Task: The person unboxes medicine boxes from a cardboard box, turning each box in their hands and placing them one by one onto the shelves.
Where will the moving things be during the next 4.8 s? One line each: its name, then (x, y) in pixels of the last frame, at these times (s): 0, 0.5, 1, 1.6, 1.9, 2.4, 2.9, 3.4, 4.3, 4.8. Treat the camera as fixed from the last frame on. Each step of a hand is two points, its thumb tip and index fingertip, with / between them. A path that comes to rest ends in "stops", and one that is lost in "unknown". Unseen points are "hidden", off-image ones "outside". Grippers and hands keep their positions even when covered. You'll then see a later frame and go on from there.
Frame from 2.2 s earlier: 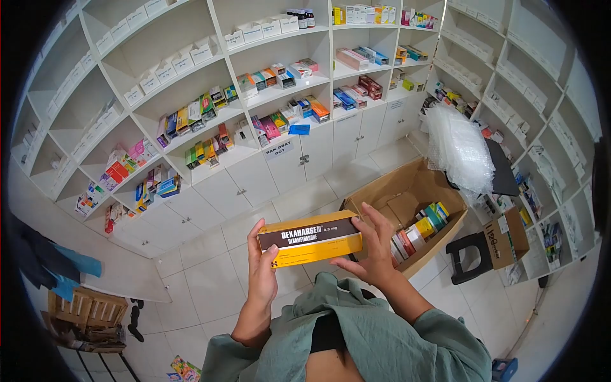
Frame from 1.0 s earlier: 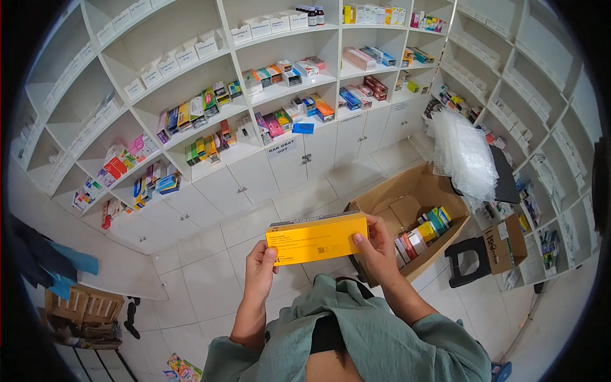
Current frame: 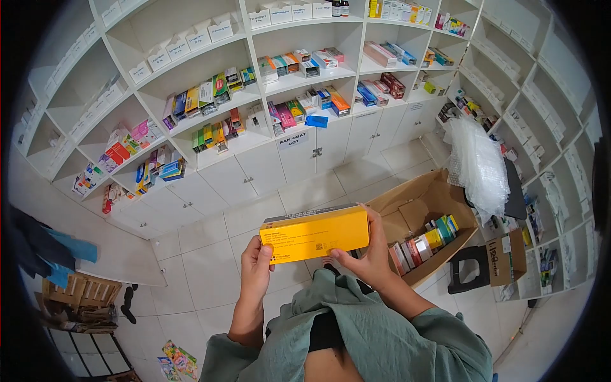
yellow and dark brown Dexaharsen medicine box: (314, 235) (321, 232) (322, 232) (319, 240) (319, 241) (316, 234) (310, 209) (310, 150) (330, 110) (316, 76)
left hand: (266, 242)/(276, 240) (273, 239)/(282, 238) (273, 240)/(283, 240) (270, 249)/(279, 245) (270, 249)/(279, 246) (268, 242)/(277, 240) (265, 217)/(274, 218) (272, 155)/(280, 161) (297, 103)/(307, 113) (286, 71)/(299, 79)
right hand: (333, 253)/(360, 207) (341, 249)/(366, 206) (344, 248)/(366, 207) (343, 252)/(364, 211) (345, 252)/(365, 213) (344, 244)/(362, 206) (343, 212)/(350, 185) (344, 143)/(342, 132) (359, 109)/(359, 104) (343, 74)/(344, 70)

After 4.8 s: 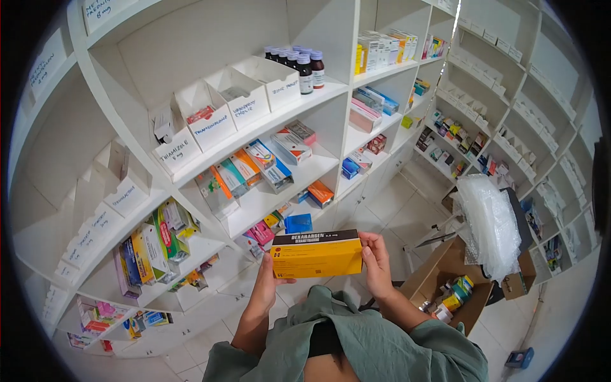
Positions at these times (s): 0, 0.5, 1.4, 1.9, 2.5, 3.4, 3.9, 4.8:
yellow and dark brown Dexaharsen medicine box: (317, 255) (304, 224) (389, 152) (384, 133) (365, 121) (349, 124) (348, 119) (343, 119)
left hand: (263, 254)/(285, 249) (267, 218)/(280, 216) (362, 145)/(361, 145) (371, 133)/(355, 136) (368, 138)/(360, 135) (356, 142)/(348, 136) (363, 137)/(351, 126) (356, 137)/(347, 123)
right hand: (362, 249)/(360, 234) (343, 230)/(341, 215) (413, 158)/(410, 157) (404, 141)/(401, 142) (379, 129)/(378, 131) (361, 138)/(354, 131) (354, 130)/(348, 127) (348, 124)/(344, 122)

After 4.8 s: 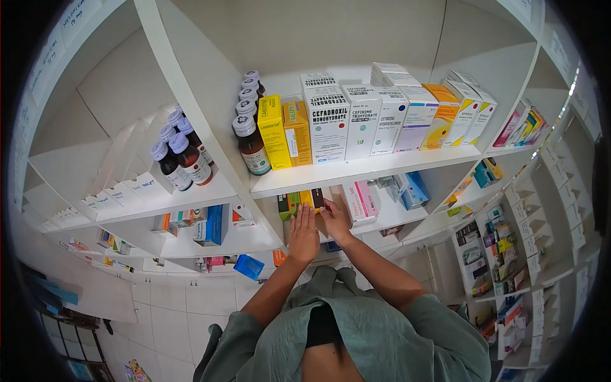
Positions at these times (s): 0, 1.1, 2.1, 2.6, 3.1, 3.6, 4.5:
left hand: (315, 232)/(310, 209) (313, 229)/(310, 206) (310, 261)/(311, 233) (292, 286)/(302, 267) (249, 305)/(257, 288) (214, 318)/(221, 301) (171, 346)/(171, 328)
right hand: (321, 207)/(322, 199) (321, 205)/(321, 198) (322, 235)/(330, 223) (310, 287)/(322, 276) (272, 320)/(284, 311) (229, 336)/(241, 328) (176, 356)/(179, 349)

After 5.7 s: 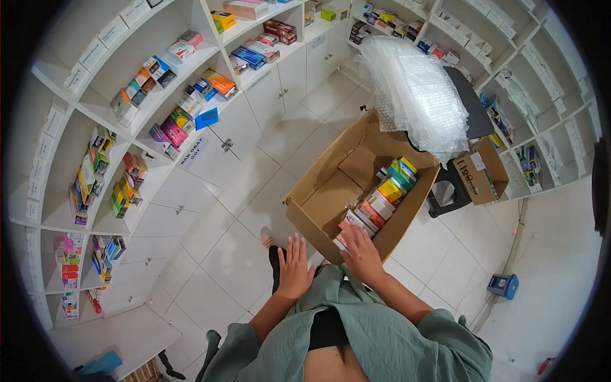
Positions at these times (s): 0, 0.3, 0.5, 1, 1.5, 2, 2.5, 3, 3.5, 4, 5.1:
white and salmon medicine box with blue stripe: (348, 238) (348, 238) (348, 238) (348, 238) hidden hidden hidden (357, 217) (369, 208) (388, 211) (414, 230)
left hand: (314, 267)/(301, 239) (323, 256)/(309, 231) (325, 252)/(313, 226) (333, 238)/(328, 218) (347, 231)/(341, 218) (347, 233)/(339, 220) (348, 231)/(340, 219) (344, 221)/(339, 209) (351, 216)/(346, 208) (364, 207)/(354, 191) (392, 267)/(369, 234)
right hand: (344, 253)/(345, 233) (370, 236)/(373, 217) (374, 232)/(377, 215) (370, 230)/(372, 213) (340, 243)/(336, 234) (338, 242)/(335, 234) (341, 243)/(337, 238) (363, 219)/(362, 204) (385, 199)/(382, 196) (408, 212)/(398, 202) (427, 235)/(410, 230)

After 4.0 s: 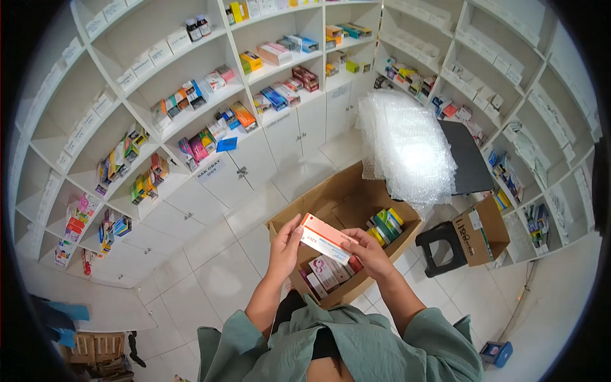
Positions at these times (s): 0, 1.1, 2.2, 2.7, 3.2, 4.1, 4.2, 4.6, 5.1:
white and salmon medicine box with blue stripe: (327, 240) (325, 250) (317, 267) (316, 274) (318, 272) (312, 266) stops
left hand: (300, 228)/(299, 216) (290, 271)/(285, 243) (286, 281)/(273, 253) (284, 285)/(277, 254) (294, 282)/(277, 251) (291, 274)/(270, 244) (291, 273)/(269, 244) (293, 275)/(269, 245) (300, 275)/(275, 244)
right hand: (344, 244)/(340, 234) (335, 257)/(323, 251) (340, 282)/(351, 252) (339, 291)/(352, 260) (339, 289)/(352, 260) (332, 285)/(346, 254) (331, 286)/(346, 254) (328, 287)/(344, 257) (329, 292)/(349, 260)

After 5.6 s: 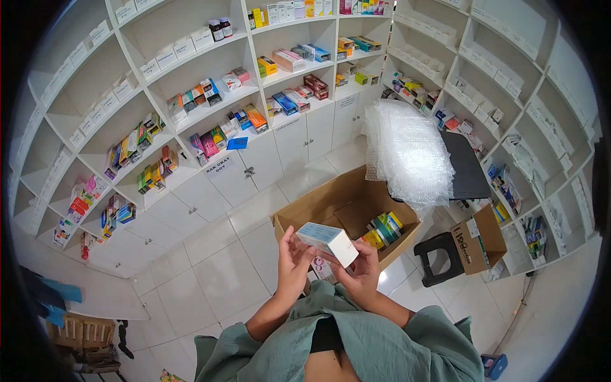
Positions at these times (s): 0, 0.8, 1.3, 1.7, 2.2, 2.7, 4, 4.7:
white and salmon medicine box with blue stripe: (327, 244) (329, 251) (324, 253) (325, 255) (324, 254) (326, 253) (267, 249) (179, 266)
left hand: (310, 250)/(294, 228) (288, 267)/(313, 252) (298, 267)/(308, 254) (298, 266)/(308, 254) (297, 261)/(310, 248) (300, 260)/(313, 247) (231, 256)/(241, 244) (157, 264)/(165, 253)
right hand: (332, 267)/(350, 244) (321, 279)/(319, 270) (309, 284)/(306, 277) (315, 287)/(312, 277) (333, 275)/(336, 265) (351, 248)/(356, 227) (295, 253)/(300, 241) (202, 271)/(204, 270)

